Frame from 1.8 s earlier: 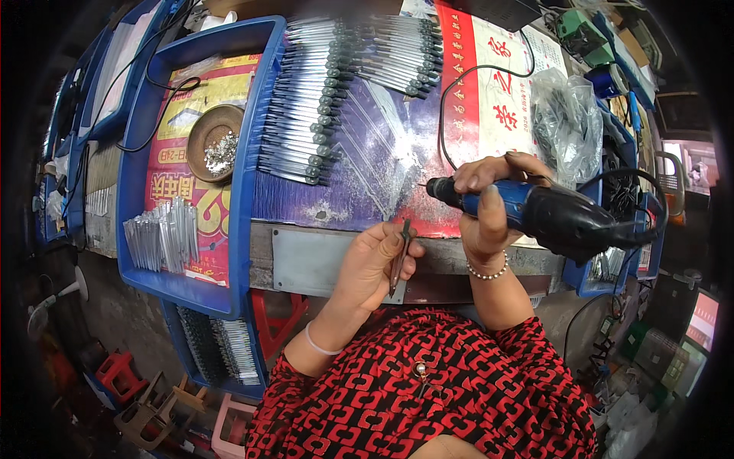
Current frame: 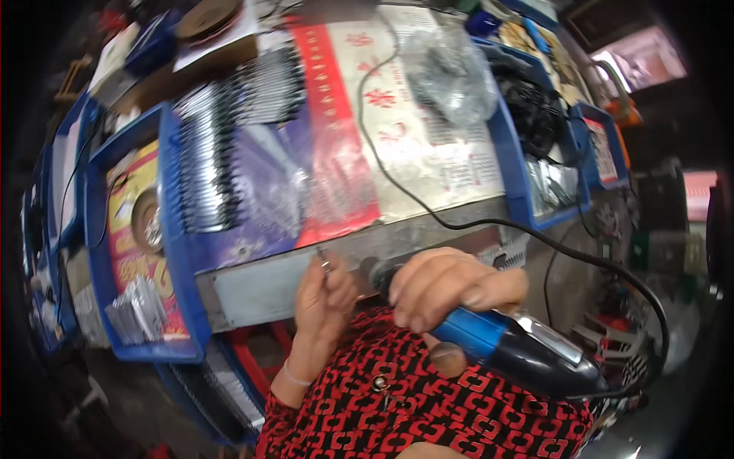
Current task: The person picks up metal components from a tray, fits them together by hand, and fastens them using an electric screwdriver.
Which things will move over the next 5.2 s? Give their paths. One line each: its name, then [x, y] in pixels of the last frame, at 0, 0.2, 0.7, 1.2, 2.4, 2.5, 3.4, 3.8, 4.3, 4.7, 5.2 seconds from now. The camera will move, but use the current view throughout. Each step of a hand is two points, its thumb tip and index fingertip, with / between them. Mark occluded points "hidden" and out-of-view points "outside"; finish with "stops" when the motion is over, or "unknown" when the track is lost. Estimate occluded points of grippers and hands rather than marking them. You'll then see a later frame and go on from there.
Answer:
blue and black electric screwdriver: [495, 340] [466, 308] [454, 279] [427, 284] [414, 333] [412, 341] [388, 353] [385, 348] [399, 347] [392, 346] [392, 342]
metal drawing compass with dark head: [327, 271] [328, 294] [359, 312] [366, 313] [372, 302] stops
left hand: [310, 258]/[331, 265] [321, 281]/[327, 282] [363, 316]/[360, 305] [362, 303]/[366, 303] [374, 301]/[386, 302] [374, 300]/[385, 301] [376, 302]/[388, 302] [378, 303]/[387, 311] [376, 302]/[388, 303] [377, 302]/[387, 305] [377, 301]/[387, 312]
right hand: [425, 365]/[468, 296] [405, 329]/[433, 273] [412, 299]/[417, 256] [393, 304]/[391, 275] [412, 359]/[403, 303] [411, 360]/[400, 320] [376, 359]/[380, 339] [379, 367]/[372, 332] [394, 346]/[389, 330] [382, 360]/[381, 332] [380, 353]/[377, 328]

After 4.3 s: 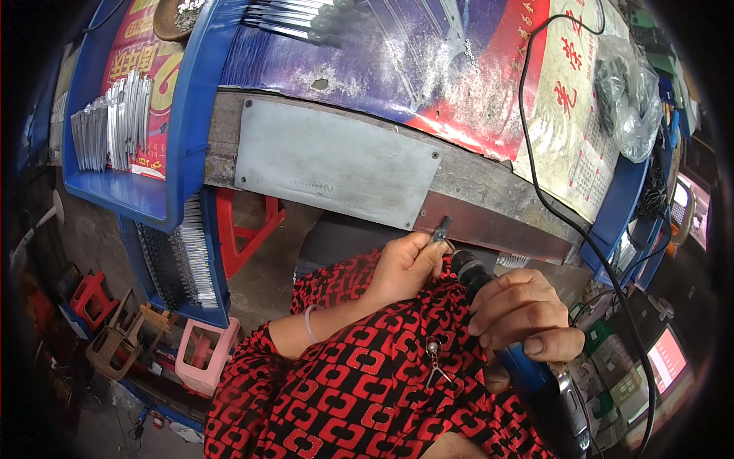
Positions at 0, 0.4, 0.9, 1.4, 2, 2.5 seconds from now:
blue and black electric screwdriver: [530, 372] [523, 367] [529, 364] [502, 184] [493, 195] [493, 195]
metal drawing compass with dark head: [436, 242] [436, 242] [438, 244] [434, 259] [443, 247] [425, 255]
left hand: [441, 245]/[449, 253] [441, 246]/[447, 254] [443, 246]/[443, 262] [434, 261]/[446, 249] [446, 247]/[457, 235] [427, 255]/[435, 246]
right hand: [516, 361]/[529, 345] [488, 369]/[515, 339] [492, 360]/[514, 331] [474, 199]/[516, 152] [433, 271]/[435, 266] [415, 278]/[416, 276]

